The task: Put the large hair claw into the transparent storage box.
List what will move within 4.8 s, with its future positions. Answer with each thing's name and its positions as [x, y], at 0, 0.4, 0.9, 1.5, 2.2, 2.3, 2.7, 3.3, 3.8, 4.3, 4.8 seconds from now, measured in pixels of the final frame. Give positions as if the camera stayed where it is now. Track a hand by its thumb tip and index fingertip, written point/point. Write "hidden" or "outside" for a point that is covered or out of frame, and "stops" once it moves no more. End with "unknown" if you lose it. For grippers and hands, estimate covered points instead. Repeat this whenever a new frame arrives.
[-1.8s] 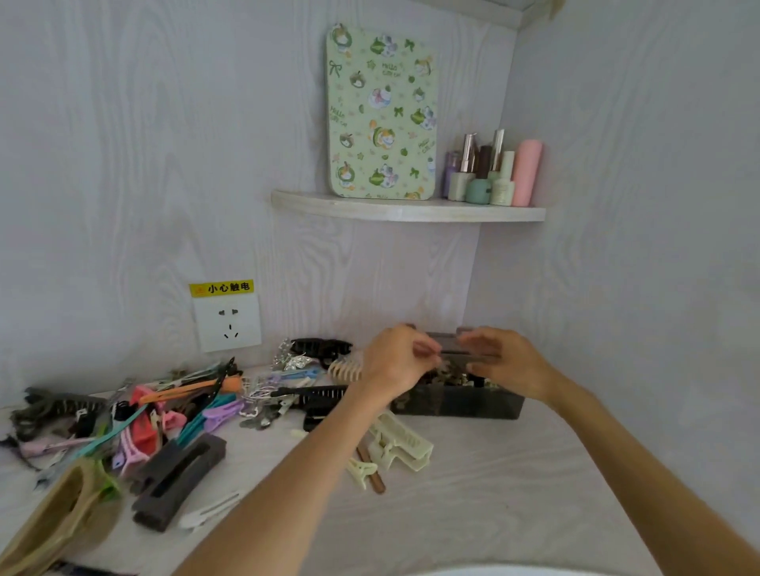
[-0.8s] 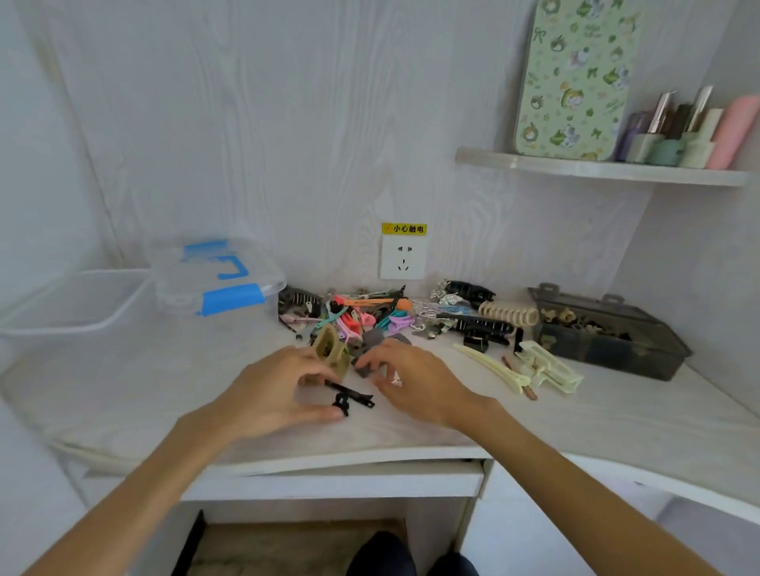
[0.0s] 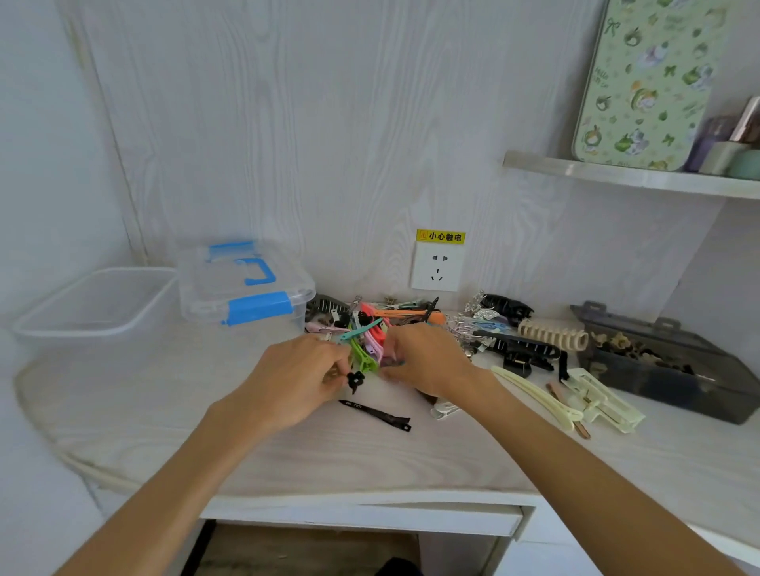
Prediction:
gray-brown toothed hair claw: [329, 310] [329, 310] [329, 310] [329, 310] [329, 310] [323, 302] [315, 304] [304, 298] stops
small black flower clip: [355, 380] [400, 328] hidden hidden hidden hidden hidden hidden hidden hidden hidden
small black claw clip: hidden hidden hidden hidden [372, 318] [367, 302] [352, 315] [438, 293] [672, 323] hidden hidden
left hand: [353, 368]/[358, 363] [398, 330]/[398, 328] [620, 324]/[621, 320] [358, 297]/[380, 290] [296, 318]/[299, 308] [301, 301]/[301, 292] [303, 304]/[308, 285] [345, 295]/[346, 286] [613, 313]/[613, 306] [514, 317]/[525, 308] [338, 364]/[327, 354]
right hand: [380, 366]/[385, 360] [431, 327]/[431, 325] [650, 318]/[640, 319] [443, 306]/[433, 310] [360, 316]/[356, 314] [357, 300]/[351, 292] [340, 326]/[337, 321] [425, 296]/[420, 290] [658, 324]/[650, 315] [617, 321]/[598, 308] [366, 355]/[345, 340]

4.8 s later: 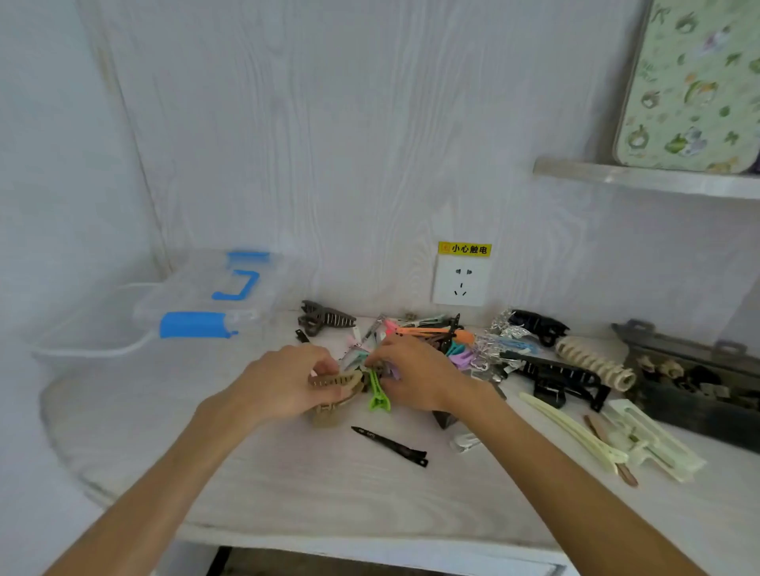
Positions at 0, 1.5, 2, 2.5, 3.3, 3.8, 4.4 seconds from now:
large tan hair claw: [334, 387] [331, 405] stops
left hand: [350, 388]/[340, 376] [373, 352]/[367, 340] [352, 349]/[350, 341] [387, 311]/[385, 327] [444, 347]/[443, 338] [449, 324]/[440, 324] [751, 364]/[717, 350]
right hand: [381, 377]/[361, 360] [401, 378]/[383, 357] [400, 351]/[381, 348] [420, 314]/[412, 313] [445, 343]/[448, 347] [524, 321]/[526, 319] outside

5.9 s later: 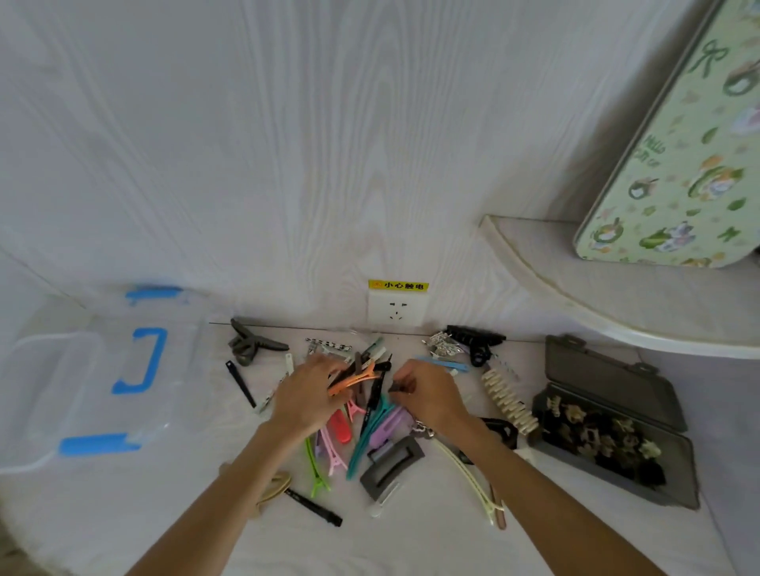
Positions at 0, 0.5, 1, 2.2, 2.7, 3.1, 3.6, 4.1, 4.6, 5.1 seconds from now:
transparent storage box with blue latches: [133, 374] [133, 374] [133, 374] [151, 376] [182, 418] [182, 425] [170, 433] [162, 425] [162, 425] [150, 431]
transparent lid with blue handle: [128, 362] [128, 362] [128, 362] [142, 363] [171, 409] [171, 418] [159, 426] [111, 405] [17, 389] [15, 401]
left hand: [355, 386]/[350, 360] [338, 373]/[342, 365] [420, 395]/[422, 387] [73, 443]/[107, 409] [82, 470]/[33, 475] [49, 506]/[59, 504] [85, 503]/[59, 507] outside outside [25, 435]/[10, 408]
right hand: [391, 393]/[393, 388] [467, 378]/[472, 371] [607, 417]/[599, 401] [143, 360]/[176, 354] [214, 363]/[226, 357] [237, 372]/[244, 394] [218, 397]/[222, 392] [182, 387]/[192, 340] [47, 343]/[75, 299] [184, 374]/[161, 333]

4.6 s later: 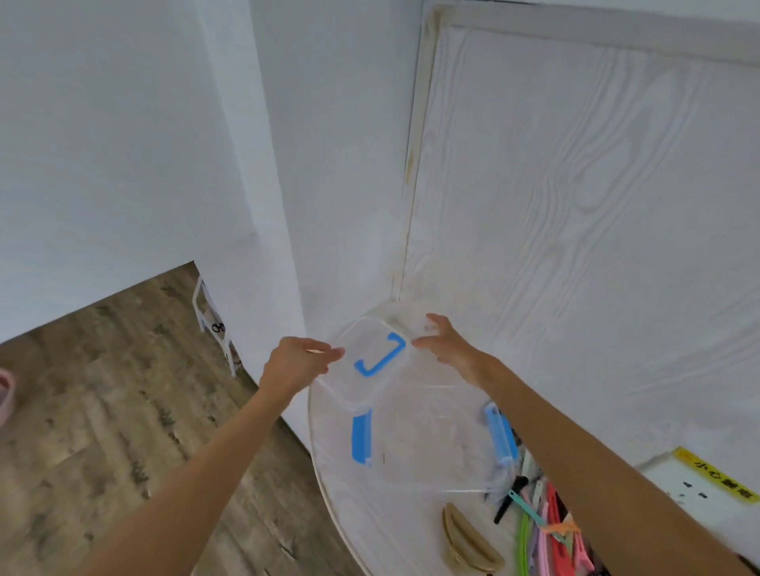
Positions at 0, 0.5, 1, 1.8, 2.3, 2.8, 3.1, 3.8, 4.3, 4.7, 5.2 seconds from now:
transparent storage box with blue latches: [430, 437] [431, 438] [441, 454] [441, 454] [441, 454] [441, 454] [441, 454] [435, 482] [440, 461] stops
transparent lid with blue handle: [374, 353] [357, 354] stops
large tan hair claw: [470, 540] [470, 540] [470, 540] [488, 554] [426, 427] [395, 466] stops
dark gray rectangular hair claw: outside outside outside outside [484, 434] [417, 455] [430, 476] stops
gray-brown toothed hair claw: [525, 429] [525, 429] [525, 429] [525, 429] [525, 429] [525, 429] [525, 429] [544, 460] [469, 462] [468, 479] [468, 479]
left hand: [345, 346]/[334, 354] [373, 387]/[361, 360] [465, 462]/[471, 448] [481, 565]/[495, 549] [435, 424]/[426, 416] [378, 419]/[379, 397] [376, 403]/[387, 395] [450, 411]/[471, 408] [432, 408]/[448, 402] [464, 409]/[478, 398] [720, 552]/[730, 533]
right hand: [411, 338]/[426, 316] [467, 413]/[461, 370] [547, 465]/[537, 437] outside [475, 438]/[491, 446] [426, 451]/[428, 442] [454, 427]/[436, 416] [558, 480]/[551, 451] [479, 474]/[483, 464] [515, 481]/[502, 456] outside

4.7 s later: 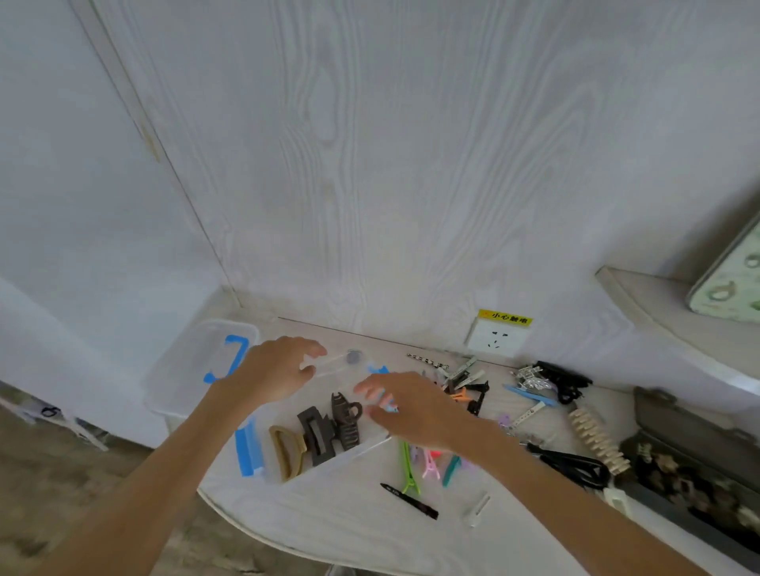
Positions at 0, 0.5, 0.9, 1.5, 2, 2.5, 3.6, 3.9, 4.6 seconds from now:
beige spiral hair claw: [597, 441] [591, 424] [595, 422] [484, 381] [318, 421] hidden [328, 430] stops
silver metal hair claw: [533, 379] [533, 379] [543, 390] [408, 344] [294, 425] hidden [319, 456] [319, 456] hidden
large black looped hair claw: [576, 467] [576, 467] [576, 467] [576, 467] [576, 467] [576, 467] [573, 437] [539, 408] [301, 409]
cream rectangular hair claw: [617, 501] [617, 501] [617, 501] [617, 501] hidden hidden [628, 532] [625, 484] [364, 402]
left hand: [315, 363]/[327, 346] [523, 367]/[527, 351] [540, 371]/[539, 374] [394, 340]/[401, 339] [277, 409]/[267, 408] [348, 386]/[343, 367] [581, 482]/[570, 433] [550, 461]/[546, 411] [312, 389]/[303, 406]
right hand: [365, 401]/[353, 386] [599, 439]/[596, 419] [590, 435]/[599, 426] [480, 381]/[465, 375] [307, 419]/[324, 392] [398, 413]/[387, 412] [602, 522]/[625, 516] [606, 503]/[625, 472] [355, 390]/[360, 392]

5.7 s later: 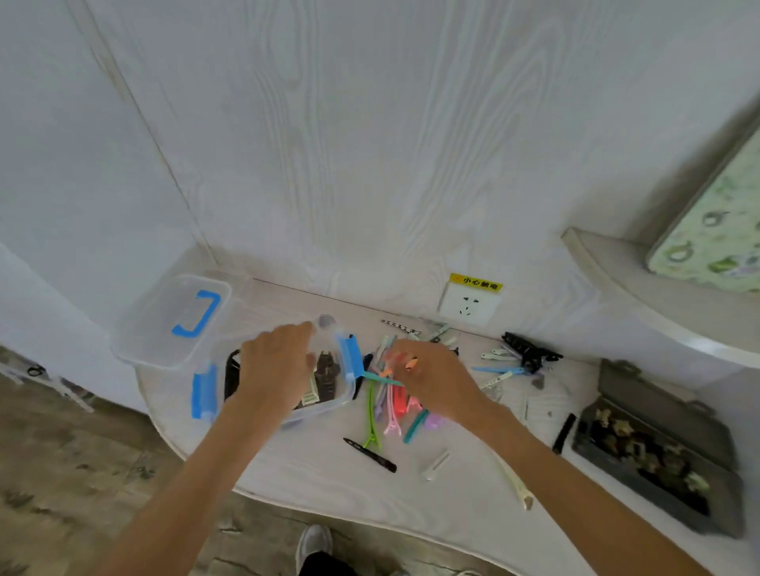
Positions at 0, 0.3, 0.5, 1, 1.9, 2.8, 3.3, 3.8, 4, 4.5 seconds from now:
transparent storage box with blue latches: [283, 374] [283, 374] [283, 374] [283, 374] [283, 374] [283, 374] [283, 374] [277, 364] [274, 352] [289, 327]
silver wire hair claw: [480, 414] [480, 414] [480, 414] [482, 413] [384, 330] [279, 382] [279, 376] [279, 376] [279, 376] hidden
black toothed hair claw: [531, 353] [531, 353] [531, 353] [526, 349] [475, 320] [309, 365] [301, 350] stops
small gray claw clip: [325, 322] [325, 322] [325, 322] [325, 322] [325, 322] [325, 322] [325, 322] [353, 339] [365, 346] [385, 344]
left hand: [314, 341]/[313, 320] [453, 395]/[466, 380] [485, 413]/[501, 386] [492, 396]/[485, 388] [374, 332]/[373, 330] [273, 378]/[269, 377] [311, 418]/[275, 328] [312, 406]/[268, 341] [319, 376]/[272, 333] [351, 311]/[302, 300]
right hand: [393, 358]/[382, 359] [525, 423]/[509, 401] [526, 448]/[501, 417] [528, 362]/[538, 341] [466, 330]/[464, 319] [300, 380]/[327, 386] [348, 325]/[335, 316] [354, 347]/[337, 318] [360, 357]/[356, 354] [379, 346]/[372, 336]

